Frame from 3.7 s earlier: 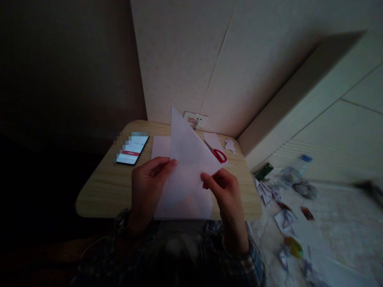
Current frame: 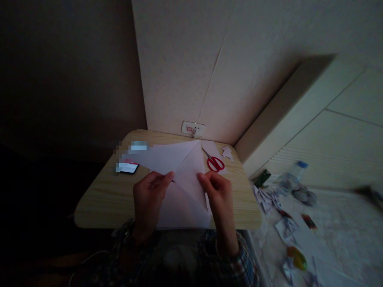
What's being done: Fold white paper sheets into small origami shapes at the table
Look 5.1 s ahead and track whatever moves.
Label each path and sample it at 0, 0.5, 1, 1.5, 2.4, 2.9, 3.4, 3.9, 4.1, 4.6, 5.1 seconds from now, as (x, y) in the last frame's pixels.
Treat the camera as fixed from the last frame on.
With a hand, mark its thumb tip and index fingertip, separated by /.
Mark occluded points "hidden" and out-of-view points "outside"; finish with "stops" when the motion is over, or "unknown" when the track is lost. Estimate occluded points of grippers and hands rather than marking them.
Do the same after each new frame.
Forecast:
folded white paper sheet: (183, 164) (188, 172) (192, 179) (191, 184) (192, 180) (191, 179) (192, 178) (192, 184) (192, 184) (194, 185) (202, 182)
left hand: (172, 173)/(168, 185) (178, 179)/(173, 191) (181, 185)/(178, 193) (185, 190)/(180, 198) (183, 186)/(177, 194) (185, 184)/(179, 192) (179, 180)/(180, 178) (190, 180)/(191, 183) (189, 181)/(190, 185) (181, 179)/(184, 183) (170, 175)/(174, 178)
right hand: (198, 173)/(201, 188) (197, 176)/(202, 180) (209, 171)/(213, 182) (209, 172)/(212, 180) (210, 171)/(212, 177) (208, 172)/(210, 177) (208, 174)/(207, 178) (198, 182)/(194, 186) (198, 183)/(193, 188) (206, 183)/(204, 187) (224, 180)/(223, 183)

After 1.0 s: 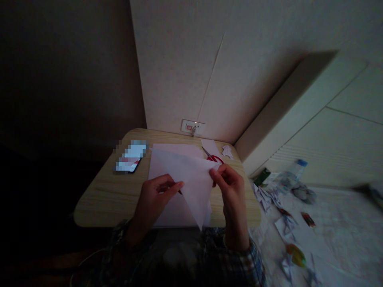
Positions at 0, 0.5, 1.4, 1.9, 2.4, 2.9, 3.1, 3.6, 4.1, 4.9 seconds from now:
folded white paper sheet: (193, 178) (192, 182) (192, 178) (192, 177) (193, 176) (193, 182) (193, 183) (195, 183) (203, 180) (199, 175)
left hand: (182, 184)/(179, 192) (185, 188)/(180, 196) (184, 184)/(178, 192) (186, 183)/(180, 191) (180, 178)/(180, 176) (191, 178)/(192, 181) (190, 179)/(191, 183) (182, 178)/(185, 182) (171, 173)/(175, 176) (187, 179)/(182, 184)
right hand: (210, 169)/(214, 180) (210, 170)/(213, 178) (211, 170)/(213, 175) (209, 170)/(211, 176) (209, 172)/(208, 176) (199, 180)/(195, 184) (199, 181)/(194, 186) (207, 181)/(205, 186) (225, 178)/(225, 182) (217, 170)/(217, 176)

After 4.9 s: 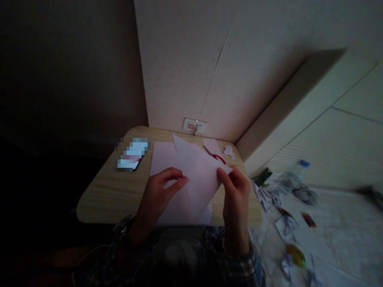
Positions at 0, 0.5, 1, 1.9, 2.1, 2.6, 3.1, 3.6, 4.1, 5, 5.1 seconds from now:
folded white paper sheet: (200, 174) (196, 173) (195, 175) (196, 173) (196, 172) (194, 170) (194, 170) (193, 169) (194, 171) (192, 170) (191, 170)
left hand: (188, 178)/(184, 182) (185, 178)/(181, 180) (182, 178)/(179, 179) (181, 176)/(181, 175) (182, 176)/(182, 172) (182, 176)/(181, 166) (180, 176)/(182, 167) (175, 171)/(180, 168) (178, 176)/(183, 173) (181, 179)/(180, 162) (182, 180)/(179, 159)
right hand: (219, 169)/(219, 175) (225, 169)/(222, 179) (224, 170)/(222, 180) (220, 173)/(221, 176) (220, 172)/(221, 175) (217, 174)/(221, 173) (217, 175)/(221, 173) (215, 176)/(219, 173) (218, 174)/(223, 166) (206, 177)/(210, 165) (206, 176)/(209, 167)

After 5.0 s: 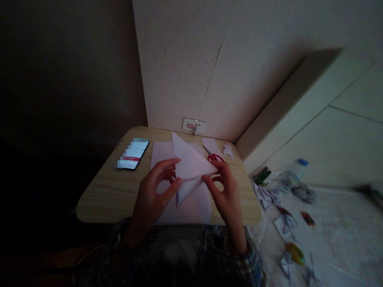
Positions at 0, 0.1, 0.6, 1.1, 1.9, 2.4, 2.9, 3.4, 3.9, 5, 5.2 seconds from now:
folded white paper sheet: (191, 169) (190, 169) (188, 173) (190, 176) (190, 176) (191, 171) (186, 174) (188, 174) (186, 183) (189, 193) (188, 190)
left hand: (180, 178)/(179, 161) (181, 179)/(178, 159) (180, 176)/(174, 155) (181, 176)/(180, 157) (175, 174)/(186, 170) (177, 177)/(188, 169) (179, 179)/(177, 159) (177, 177)/(178, 170) (177, 172)/(180, 167) (184, 181)/(182, 179) (178, 176)/(174, 175)
right hand: (204, 176)/(209, 164) (204, 175)/(207, 166) (205, 177)/(206, 168) (210, 174)/(208, 170) (213, 175)/(218, 173) (204, 176)/(210, 171) (207, 179)/(213, 168) (204, 179)/(206, 163) (204, 177)/(205, 167) (196, 184)/(198, 186) (201, 183)/(202, 186)

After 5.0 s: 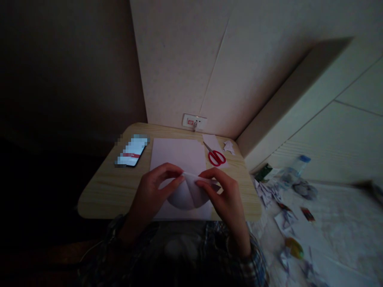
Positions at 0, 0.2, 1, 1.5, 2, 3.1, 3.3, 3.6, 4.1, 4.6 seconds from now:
left hand: (185, 177)/(182, 176) (178, 172)/(175, 171) (181, 172)/(174, 169) (181, 174)/(178, 175) (186, 176)/(185, 182) (178, 170)/(175, 180) (173, 169)/(170, 179) (171, 168)/(165, 180) (168, 169)/(164, 180) (166, 168)/(164, 176)
right hand: (197, 180)/(198, 182) (202, 179)/(203, 182) (203, 177)/(203, 183) (206, 175)/(206, 181) (201, 175)/(202, 179) (202, 178)/(204, 182) (202, 176)/(205, 176) (201, 175)/(205, 172) (207, 170)/(211, 181) (201, 174)/(202, 176)

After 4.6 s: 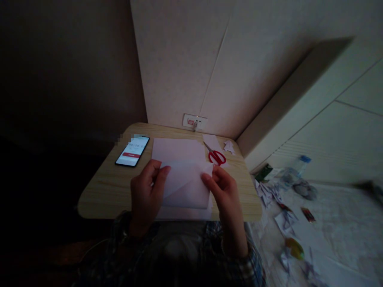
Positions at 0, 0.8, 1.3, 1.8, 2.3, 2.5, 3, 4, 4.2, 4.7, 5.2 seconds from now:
folded white paper sheet: (185, 184) (186, 183) (182, 174) (178, 175) (177, 174) (179, 174) (187, 189) (188, 194) stops
left hand: (167, 168)/(164, 177) (168, 171)/(167, 180) (159, 166)/(159, 174) (163, 161)/(160, 169) (165, 160)/(159, 167) (168, 165)/(163, 172) (171, 166)/(177, 170) (186, 175)/(185, 176) (186, 175)/(185, 178) (182, 172)/(182, 179) (180, 173)/(178, 180)
right hand: (201, 174)/(202, 176) (198, 174)/(200, 173) (191, 178)/(192, 179) (185, 188)/(187, 162) (187, 187)/(178, 187) (194, 185)/(187, 184) (201, 177)/(201, 182) (198, 181)/(199, 186) (197, 181)/(198, 187) stops

